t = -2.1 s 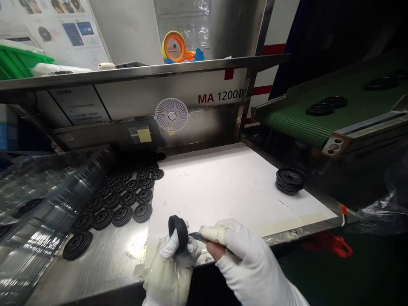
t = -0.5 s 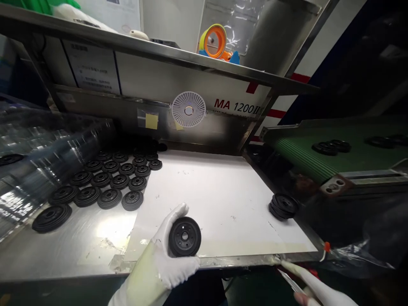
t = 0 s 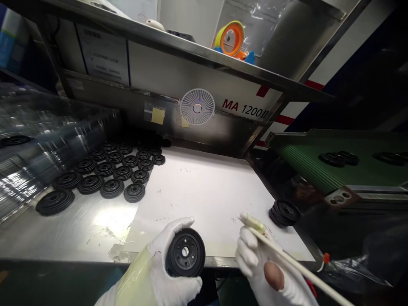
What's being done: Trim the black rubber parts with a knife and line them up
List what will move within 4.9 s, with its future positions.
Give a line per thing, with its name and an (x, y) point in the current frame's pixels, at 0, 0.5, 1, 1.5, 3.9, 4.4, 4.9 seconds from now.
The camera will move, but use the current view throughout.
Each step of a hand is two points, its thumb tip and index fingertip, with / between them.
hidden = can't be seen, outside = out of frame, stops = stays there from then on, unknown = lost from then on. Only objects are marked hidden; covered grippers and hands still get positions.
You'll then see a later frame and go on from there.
black rubber disc: (186, 252) (181, 260) (181, 262) (182, 266) hidden hidden hidden
black rubber disc: (332, 160) (332, 160) (332, 160) (332, 160) (176, 212) (165, 219) (165, 218)
slim trimming knife: (290, 262) (242, 258) (239, 258) (232, 252) (217, 206) (195, 228) (190, 234)
left hand: (190, 271)/(189, 220) (188, 240)/(181, 234) (186, 243)/(175, 232) (194, 250)/(187, 244) (182, 199)/(187, 193) (177, 205)/(181, 194) (178, 204)/(180, 197)
right hand: (265, 255)/(242, 227) (202, 252)/(198, 255) (204, 249)/(196, 250) (206, 248)/(206, 270) (217, 207)/(208, 206) (195, 232)/(191, 231) (191, 236)/(189, 242)

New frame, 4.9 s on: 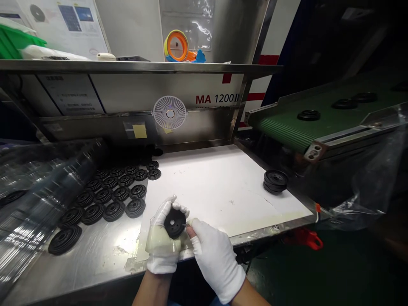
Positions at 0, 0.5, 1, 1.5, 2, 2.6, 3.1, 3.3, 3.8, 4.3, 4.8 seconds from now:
black rubber disc: (174, 223) (173, 223) (175, 221) (174, 223) (173, 225) (173, 225) (172, 227) (169, 226) (165, 226) hidden hidden
slim trimming knife: (191, 227) (187, 232) (183, 233) (182, 234) (184, 232) (188, 229) (185, 235) (187, 231) (185, 231) (193, 299) (172, 304)
left hand: (172, 205)/(173, 198) (170, 207)/(174, 195) (168, 205)/(167, 195) (169, 205)/(169, 199) (168, 205)/(169, 199) (170, 206)/(174, 200) (173, 211)/(177, 199) (170, 208)/(174, 200) (168, 204)/(169, 199) (156, 269)/(173, 233) (137, 275)/(148, 233)
right hand: (192, 228)/(192, 234) (189, 231)/(189, 240) (185, 234)/(185, 242) (185, 236)/(185, 244) (187, 236)/(186, 244) (189, 233)/(188, 239) (188, 236)/(187, 243) (190, 234)/(189, 241) (188, 234)/(187, 239) outside outside

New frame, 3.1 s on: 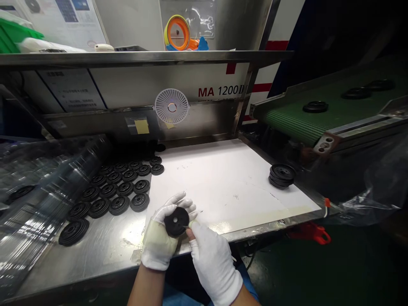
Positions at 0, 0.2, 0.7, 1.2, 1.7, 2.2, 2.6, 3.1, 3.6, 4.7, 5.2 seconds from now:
black rubber disc: (177, 221) (176, 220) (174, 218) (169, 299) (151, 294) (165, 209) (165, 212) (169, 212) (174, 205) hidden (143, 195)
slim trimming knife: (189, 229) (191, 225) (190, 224) (199, 291) (177, 295) (177, 219) (182, 214) (182, 220) (189, 217) (274, 182) (277, 150)
left hand: (177, 205)/(181, 194) (175, 202)/(178, 195) (172, 198)/(173, 194) (161, 263)/(177, 227) (142, 268)/(152, 227) (158, 193)/(156, 185) (160, 192)/(164, 184) (165, 194)/(168, 184) (169, 188)/(167, 183) unknown
right hand: (192, 230)/(192, 236) (195, 228)/(194, 234) (192, 228)/(191, 232) (204, 302)/(202, 305) (186, 304)/outside (180, 223)/(181, 231) (185, 218)/(185, 225) (185, 223)/(186, 231) (193, 219)/(192, 228) (274, 186)/(263, 182) (305, 105)/(311, 104)

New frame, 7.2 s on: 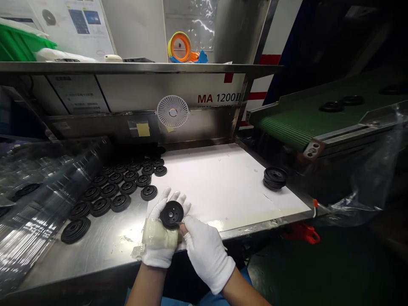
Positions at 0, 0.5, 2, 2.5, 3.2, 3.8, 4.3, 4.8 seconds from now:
slim trimming knife: (182, 224) (177, 227) (176, 229) (177, 230) (181, 228) (181, 229) (184, 226) (188, 227)
left hand: (168, 199)/(169, 190) (169, 205)/(162, 192) (165, 200)/(164, 194) (163, 202)/(162, 195) (167, 206)/(171, 194) (167, 205)/(172, 195) (167, 202)/(169, 198) (171, 202)/(173, 198)
right hand: (185, 225)/(186, 233) (180, 230)/(181, 237) (181, 232)/(180, 240) (181, 233)/(180, 241) (185, 231)/(184, 239) (184, 232)/(184, 239) (187, 231)/(184, 235) (192, 231)/(190, 235)

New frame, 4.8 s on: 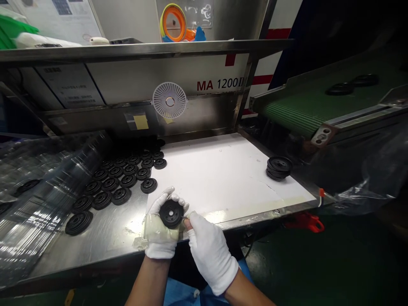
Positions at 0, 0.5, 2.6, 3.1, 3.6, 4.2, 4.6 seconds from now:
black rubber disc: (171, 213) (172, 213) (183, 216) (148, 216) (163, 217) (166, 224) (166, 225)
slim trimming knife: (187, 218) (186, 220) (203, 234) (222, 229) (219, 238) (212, 229) (211, 228)
left hand: (169, 195)/(171, 190) (170, 194)/(172, 190) (174, 200)/(182, 188) (143, 205)/(144, 196) (157, 201)/(159, 194) (159, 205)/(162, 199) (160, 207)/(163, 201)
right hand: (191, 222)/(189, 227) (189, 223)/(188, 228) (184, 235)/(194, 217) (208, 224)/(206, 210) (195, 229)/(191, 223) (182, 218)/(186, 221) (183, 219)/(185, 222)

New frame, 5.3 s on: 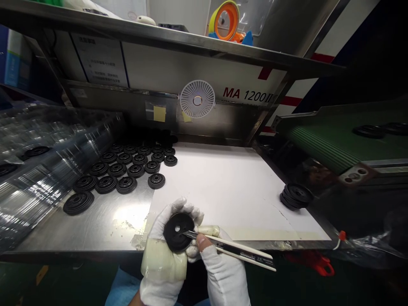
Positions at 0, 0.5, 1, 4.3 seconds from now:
black rubber disc: (298, 192) (298, 192) (298, 192) (251, 208)
slim trimming knife: (229, 248) (233, 240) (228, 244) (279, 203)
left hand: (173, 209)/(180, 202) (191, 236)/(190, 217) (180, 231)/(175, 222) unknown
right hand: (199, 232)/(197, 234) (221, 229)/(217, 226) (212, 233)/(209, 231) (264, 197)/(259, 186)

